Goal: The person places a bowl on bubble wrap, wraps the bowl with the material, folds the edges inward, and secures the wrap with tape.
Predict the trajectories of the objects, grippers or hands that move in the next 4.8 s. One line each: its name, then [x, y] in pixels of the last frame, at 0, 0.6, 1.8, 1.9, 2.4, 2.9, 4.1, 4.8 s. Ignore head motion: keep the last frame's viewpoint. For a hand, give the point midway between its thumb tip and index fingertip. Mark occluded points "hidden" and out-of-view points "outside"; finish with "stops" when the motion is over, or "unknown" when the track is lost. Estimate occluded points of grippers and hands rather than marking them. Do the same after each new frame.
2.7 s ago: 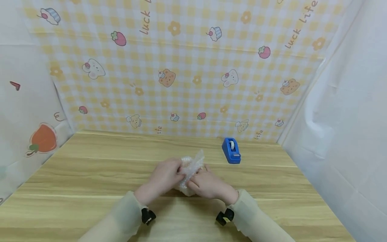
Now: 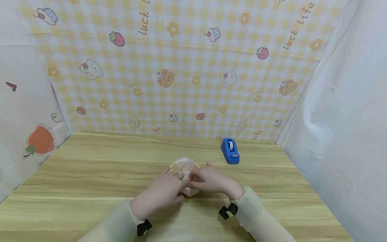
right hand: [186, 186] [188, 175] [233, 154] [233, 153] [233, 153] [232, 153] [233, 153] [236, 161]

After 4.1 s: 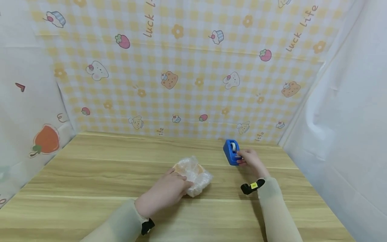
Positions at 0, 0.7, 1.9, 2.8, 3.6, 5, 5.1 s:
strip of clear tape: [237, 153] [237, 156] [238, 163] [238, 164] [219, 157] [198, 164] [198, 164]
left hand: [187, 190] [187, 191] [187, 191] [187, 191] [187, 191] [192, 176] [192, 180]
right hand: [236, 154] [239, 162] [238, 168] [236, 168] [220, 159] [196, 154] [196, 155]

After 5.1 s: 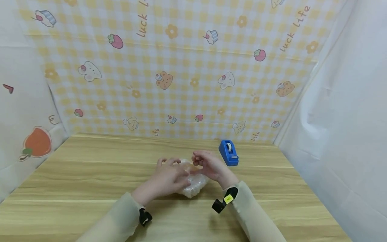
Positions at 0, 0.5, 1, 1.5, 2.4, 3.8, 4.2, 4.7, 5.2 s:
strip of clear tape: [194, 165] [190, 167] [188, 172] [187, 173] [185, 173] [186, 175] [187, 175] [188, 175] hidden
left hand: [188, 181] [186, 184] [187, 184] [182, 184] [184, 181] [183, 188] stops
right hand: [192, 155] [189, 167] [188, 174] [187, 176] [186, 176] [189, 174] [189, 175] [192, 175] [193, 174]

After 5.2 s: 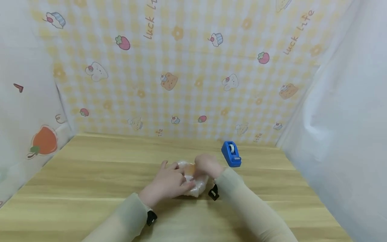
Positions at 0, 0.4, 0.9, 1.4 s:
right hand: [196, 174] [192, 174] [189, 169] [189, 169]

